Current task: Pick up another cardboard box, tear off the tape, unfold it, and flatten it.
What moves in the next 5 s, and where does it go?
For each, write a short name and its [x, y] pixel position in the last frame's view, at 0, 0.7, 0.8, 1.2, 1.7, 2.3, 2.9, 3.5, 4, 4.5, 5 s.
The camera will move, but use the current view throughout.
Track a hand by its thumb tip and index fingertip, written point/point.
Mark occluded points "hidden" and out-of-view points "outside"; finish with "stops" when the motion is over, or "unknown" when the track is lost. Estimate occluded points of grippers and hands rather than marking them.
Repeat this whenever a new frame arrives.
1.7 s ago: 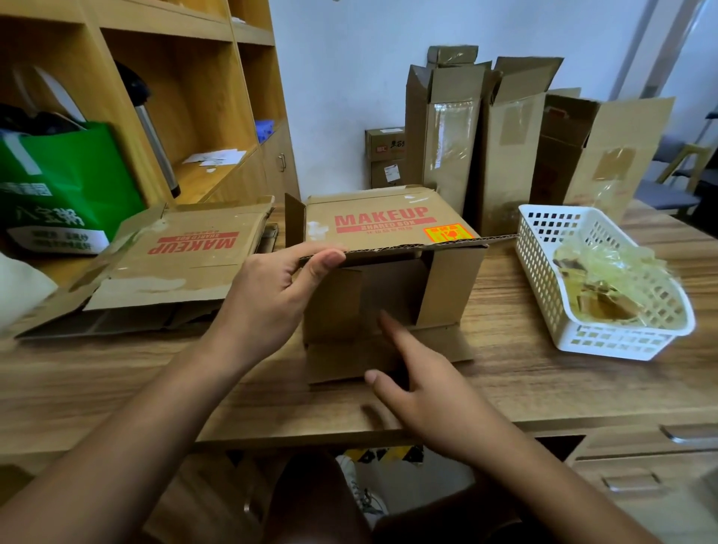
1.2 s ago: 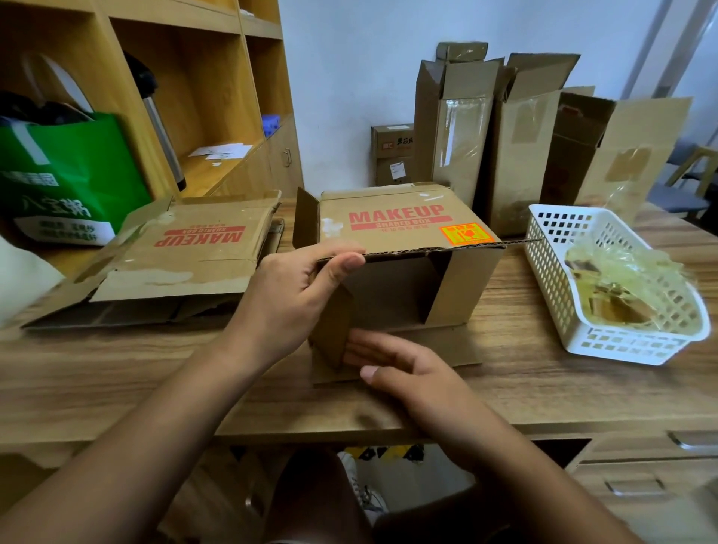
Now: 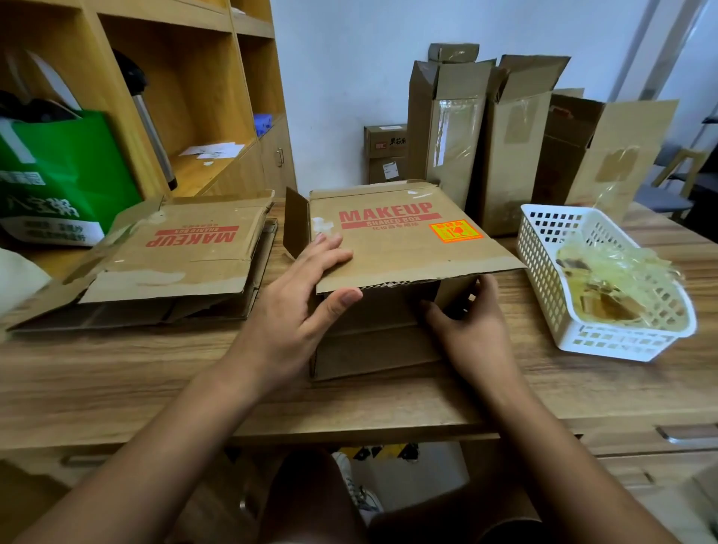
MAKEUP cardboard box with orange sticker: [395, 264] [416, 282] [417, 288] [398, 312] [393, 312] [407, 313] [319, 248] [179, 251] [203, 280] stops
left hand: [354, 286]/[349, 246] [367, 334]/[375, 284] [367, 336]/[378, 292] [335, 340]/[360, 311] [325, 326]/[321, 296] [298, 312]/[281, 284] [172, 249]/[154, 195] [52, 241]/[55, 216] [127, 264]/[121, 260] [133, 264]/[141, 246] [131, 265]/[140, 246]
right hand: [420, 303]/[460, 266] [539, 350]/[494, 291] [571, 333]/[524, 288] [500, 319]/[498, 290] [470, 309]/[487, 313] [496, 312]/[493, 295] [405, 243]/[413, 196] [229, 228]/[250, 203] [235, 264]/[253, 252] [210, 272]/[226, 243] [214, 272]/[227, 245]

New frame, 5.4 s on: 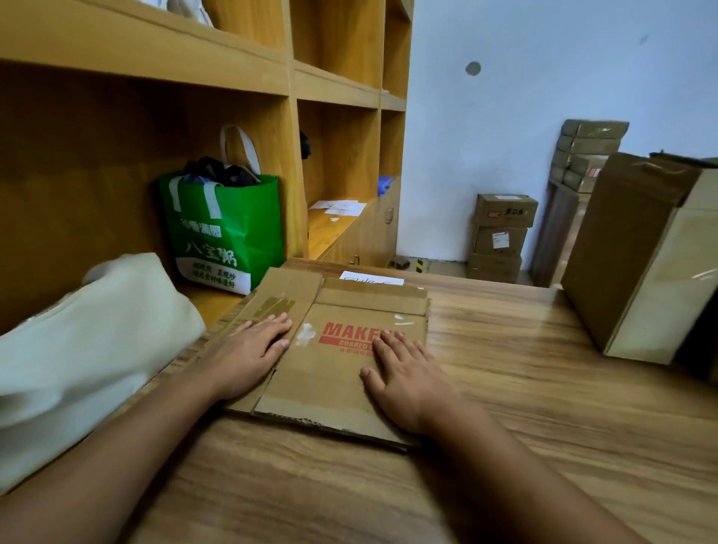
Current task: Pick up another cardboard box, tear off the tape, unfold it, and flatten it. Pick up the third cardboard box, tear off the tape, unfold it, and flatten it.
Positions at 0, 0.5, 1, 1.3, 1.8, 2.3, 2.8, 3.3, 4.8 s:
MAKEUP cardboard box with orange sticker: [325, 351] [313, 325] [322, 329] stops
plain narrow cardboard box: [642, 258] [642, 258] [642, 258] [642, 258] [642, 262] [632, 287] [611, 348] [572, 406] [510, 411]
left hand: [285, 337]/[291, 316] [378, 334]/[388, 309] outside/[593, 477] [583, 533]/[580, 505] [582, 505]/[576, 513] outside/[594, 527] [623, 543]/[651, 474] outside outside/[684, 470]
right hand: [363, 365]/[375, 330] [457, 346]/[443, 328] [662, 500]/[635, 468] [670, 417]/[652, 375] [670, 209]/outside outside outside outside outside

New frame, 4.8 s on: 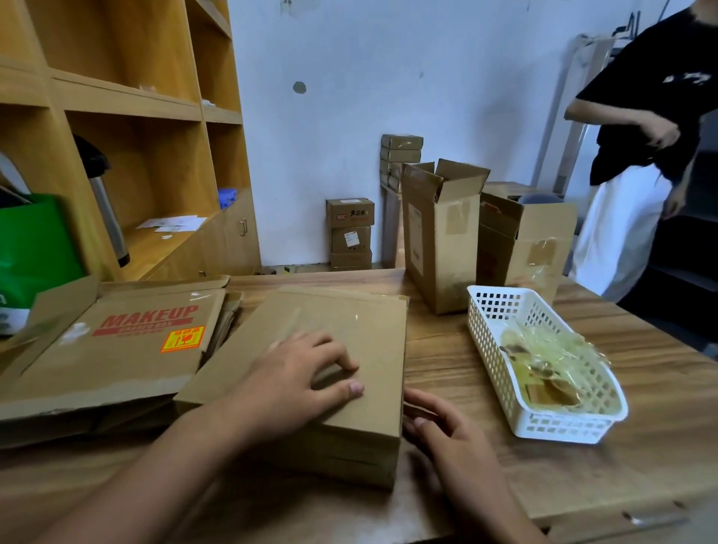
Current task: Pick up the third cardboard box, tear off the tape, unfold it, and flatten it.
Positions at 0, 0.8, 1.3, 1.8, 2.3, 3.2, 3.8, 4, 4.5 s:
right hand: [417, 427]/[400, 398] [427, 432]/[412, 422] [430, 436]/[415, 433] [424, 441]/[414, 440] [428, 435]/[414, 434] [430, 417]/[415, 404] [429, 418]/[418, 405] [433, 418]/[418, 410] [422, 428]/[417, 427]

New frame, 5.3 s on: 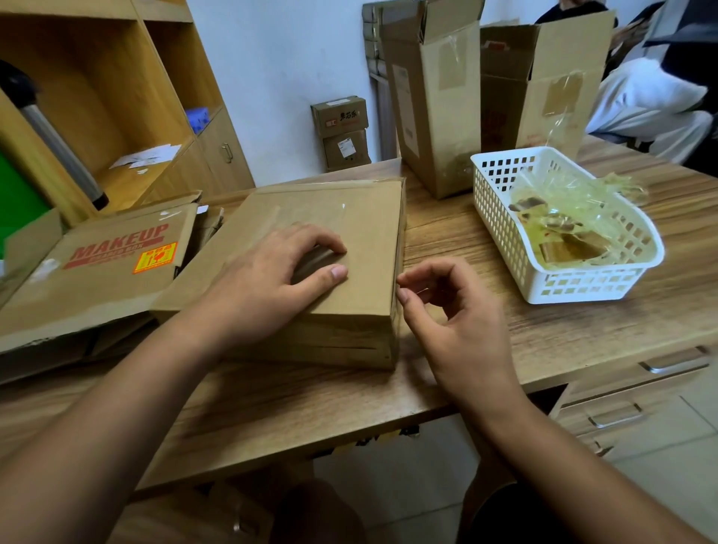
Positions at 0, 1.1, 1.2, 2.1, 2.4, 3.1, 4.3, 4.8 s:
strip of clear packing tape: hidden hidden hidden [405, 323] [401, 326] [354, 338] [344, 323] [285, 384]
left hand: [343, 264]/[346, 245] [344, 265]/[346, 246] [344, 262]/[347, 246] [346, 260]/[346, 245] [347, 256]/[346, 242] [348, 256]/[345, 243] [340, 267]/[356, 239] [348, 263]/[351, 231]
right hand: [397, 292]/[403, 275] [399, 307]/[397, 290] [399, 309]/[396, 291] [417, 332]/[428, 345] [413, 342]/[423, 347] [371, 380]/[386, 372] [366, 348]/[367, 329] [327, 478]/[314, 465]

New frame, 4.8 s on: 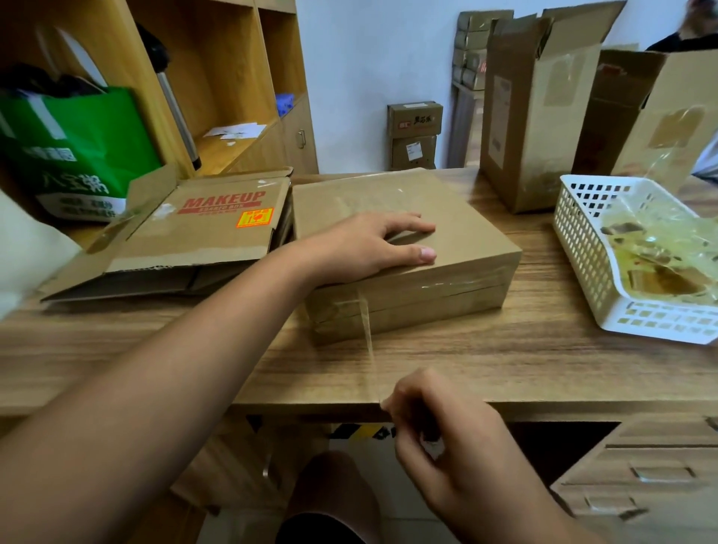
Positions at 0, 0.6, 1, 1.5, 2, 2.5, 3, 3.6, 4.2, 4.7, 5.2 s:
strip of clear packing tape: [369, 342] [379, 310] [393, 374] [552, 260] [655, 236] [655, 233] [646, 233] hidden hidden hidden hidden
right hand: [392, 431]/[388, 414] [393, 333]/[411, 336] [381, 394]/[394, 391] [556, 257]/[548, 273] [652, 237]/[690, 244] [657, 235]/[648, 228] [668, 229]/[643, 230] [658, 227]/[700, 204] [674, 209]/[703, 183] [709, 168]/[688, 169] [505, 295]/[484, 280]

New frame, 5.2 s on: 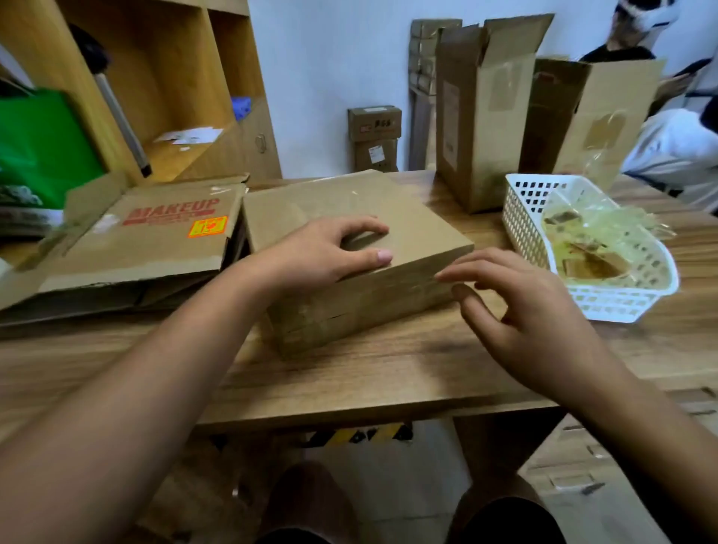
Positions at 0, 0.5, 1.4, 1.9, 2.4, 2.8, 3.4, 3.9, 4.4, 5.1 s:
plain narrow cardboard box: [350, 254] [352, 251] [373, 261] [387, 254] [406, 253] [410, 253] [405, 252] [404, 253] [399, 253] [397, 254]
left hand: [391, 254]/[391, 227] [384, 255]/[384, 232] [402, 300]/[410, 255] [388, 284]/[391, 246] [390, 285]/[408, 253] [361, 265]/[394, 248] [355, 264]/[387, 251] stops
right hand: [456, 294]/[436, 281] [318, 333]/[312, 300] [483, 264]/[481, 232] [447, 327]/[448, 278] [479, 330]/[472, 300] [445, 334]/[436, 314] [421, 349]/[418, 318] [411, 351]/[408, 319] [400, 350]/[392, 318] [381, 355]/[375, 327]

